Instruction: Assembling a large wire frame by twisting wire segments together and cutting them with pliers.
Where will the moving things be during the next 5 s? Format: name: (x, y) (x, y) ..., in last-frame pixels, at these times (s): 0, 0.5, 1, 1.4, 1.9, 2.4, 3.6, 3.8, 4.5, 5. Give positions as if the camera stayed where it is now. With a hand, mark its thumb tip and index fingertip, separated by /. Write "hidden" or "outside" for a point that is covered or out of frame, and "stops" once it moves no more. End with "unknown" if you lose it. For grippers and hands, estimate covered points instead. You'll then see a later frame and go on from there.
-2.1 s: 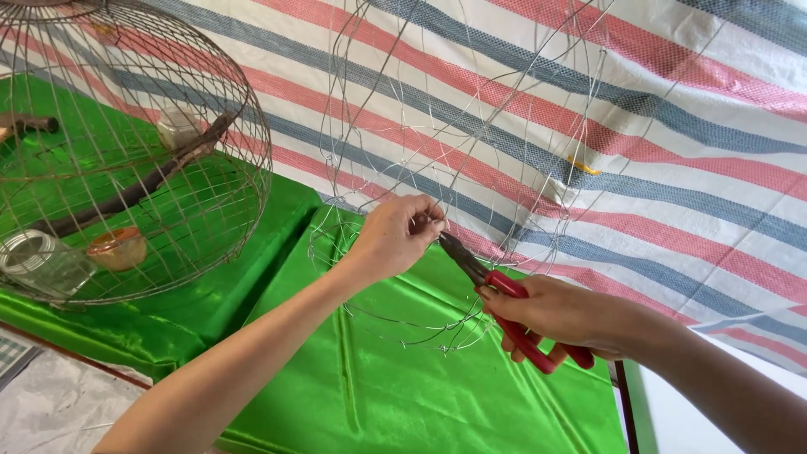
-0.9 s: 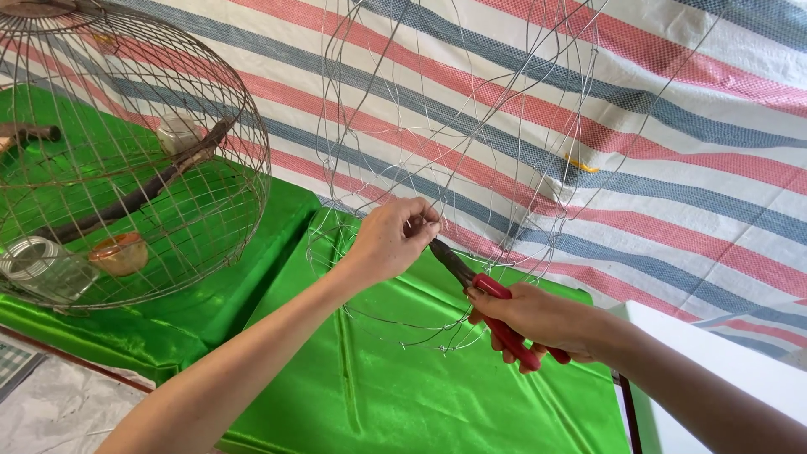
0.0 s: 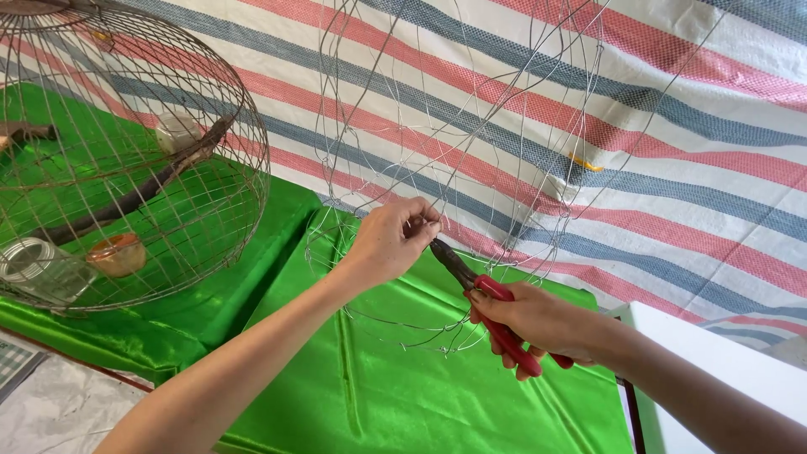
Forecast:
right hand: (471, 299)/(482, 333) (465, 306)/(476, 342) (470, 302)/(472, 333) (469, 304)/(466, 337) (469, 301)/(466, 338) (467, 302)/(464, 339) (471, 306)/(479, 335) (466, 299)/(479, 324) (469, 296)/(471, 325) (461, 301)/(468, 329)

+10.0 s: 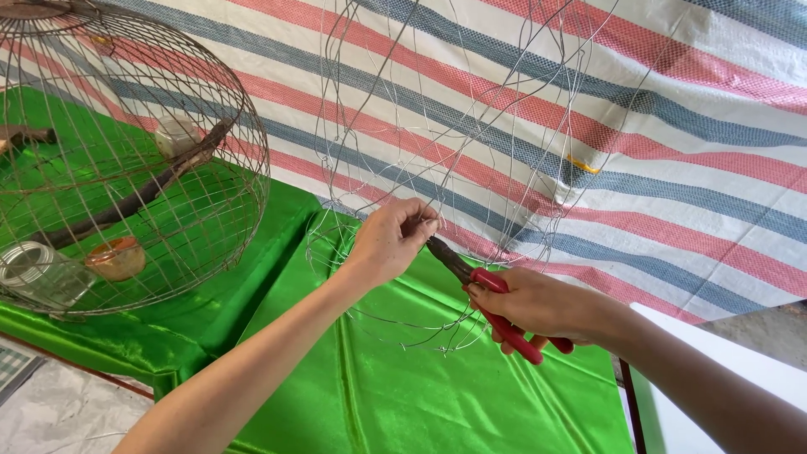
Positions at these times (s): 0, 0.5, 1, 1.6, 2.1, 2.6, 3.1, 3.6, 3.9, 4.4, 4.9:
red-handled pliers: (487, 291) (481, 290) (486, 286) (491, 280) (489, 319) (728, 432) (609, 381) (587, 385) outside stops
large open wire frame: (446, 170) (445, 170) (445, 170) (444, 171) (444, 176) (457, 172) (465, 174) stops
left hand: (430, 228)/(437, 228) (429, 227)/(436, 227) (426, 225)/(434, 225) (426, 225)/(434, 225) (428, 226)/(430, 230) (442, 235)/(440, 239) (445, 250)/(445, 247) (448, 254)/(448, 242) (434, 259)/(449, 243) (424, 247)/(441, 244) (425, 227)/(429, 229)
right hand: (472, 294)/(479, 318) (467, 295)/(472, 320) (474, 293)/(471, 318) (478, 295)/(474, 318) (478, 303)/(491, 332) (665, 388)/(636, 397) (566, 358)/(586, 358) (560, 369)/(581, 364) (595, 363)/(583, 343) (467, 265)/(460, 234) (443, 247)/(428, 236)

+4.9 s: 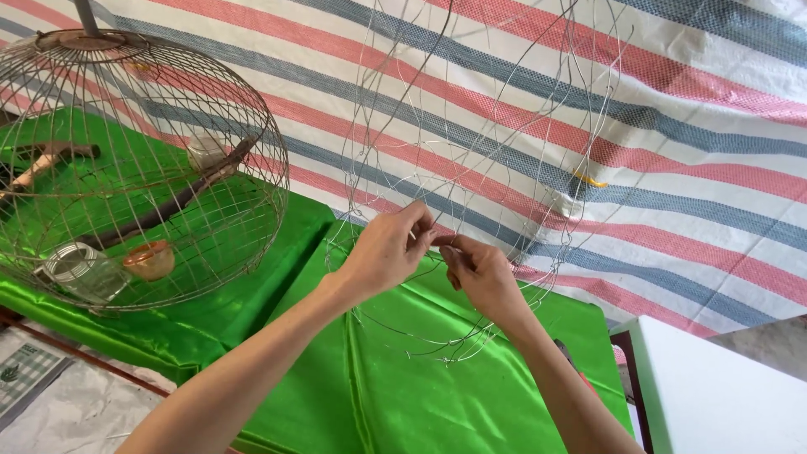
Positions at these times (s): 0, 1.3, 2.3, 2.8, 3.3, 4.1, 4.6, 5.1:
large open wire frame: (467, 188) (486, 198) (468, 187) (464, 188) (474, 191) (466, 188) (460, 183) (449, 189)
left hand: (429, 234)/(433, 237) (374, 253)/(356, 226) (343, 278)/(321, 250) (334, 258)/(343, 255) (327, 264)/(313, 263) (315, 266)/(314, 247) (344, 250)/(333, 224) (334, 252)/(322, 233)
right hand: (446, 254)/(433, 243) (468, 267)/(464, 272) (440, 249)/(431, 219) (443, 249)/(438, 227) (455, 253)/(449, 231) (454, 260)/(438, 244) (448, 255)/(433, 245) (441, 253)/(427, 243)

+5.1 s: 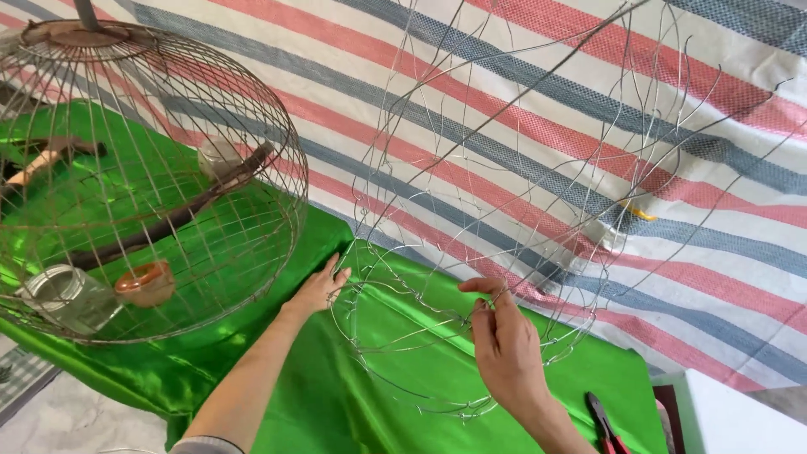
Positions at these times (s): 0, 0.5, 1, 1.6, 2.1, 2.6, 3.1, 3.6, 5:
large open wire frame: (492, 227) (499, 228) (504, 237) (508, 244) (516, 237) (516, 237) (517, 242) (504, 240) (479, 235)
left hand: (349, 277)/(336, 252) (327, 313)/(309, 299) (336, 329)/(325, 303) (343, 332)/(335, 304) (340, 303)/(323, 260) (444, 268)/(388, 210) (424, 248)/(390, 211) (393, 225)/(381, 210) (338, 205)/(348, 203)
right hand: (482, 307)/(464, 293) (491, 307)/(475, 282) (500, 334)/(498, 292) (510, 357)/(516, 311) (677, 383)/(689, 338) (700, 316)/(663, 307) (616, 307)/(627, 293) (619, 300)/(626, 285) (601, 300)/(634, 248)

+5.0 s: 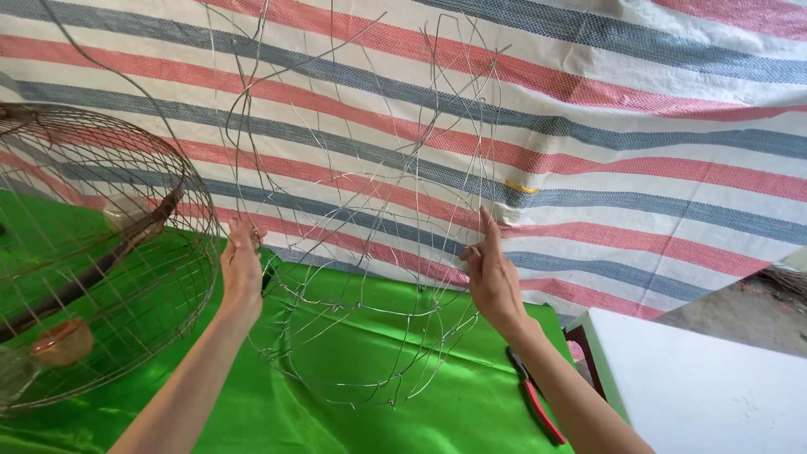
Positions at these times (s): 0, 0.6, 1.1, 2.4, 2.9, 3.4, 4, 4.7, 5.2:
large open wire frame: (363, 224) (378, 229) (386, 228) (382, 225) stops
left hand: (232, 223)/(248, 222) (272, 244)/(221, 214) (495, 236)/(474, 189) (449, 210)/(464, 206) (440, 207)/(452, 205) (426, 206)/(431, 208) (425, 202)/(432, 204) (425, 204)/(433, 203) (443, 207)/(453, 197)
right hand: (475, 256)/(485, 209) (478, 260)/(493, 224) (485, 262)/(495, 220) (480, 260)/(492, 223) (480, 262)/(490, 226) (478, 262)/(486, 226) (476, 264)/(477, 226) (474, 261)/(471, 235) (477, 263)/(477, 231)

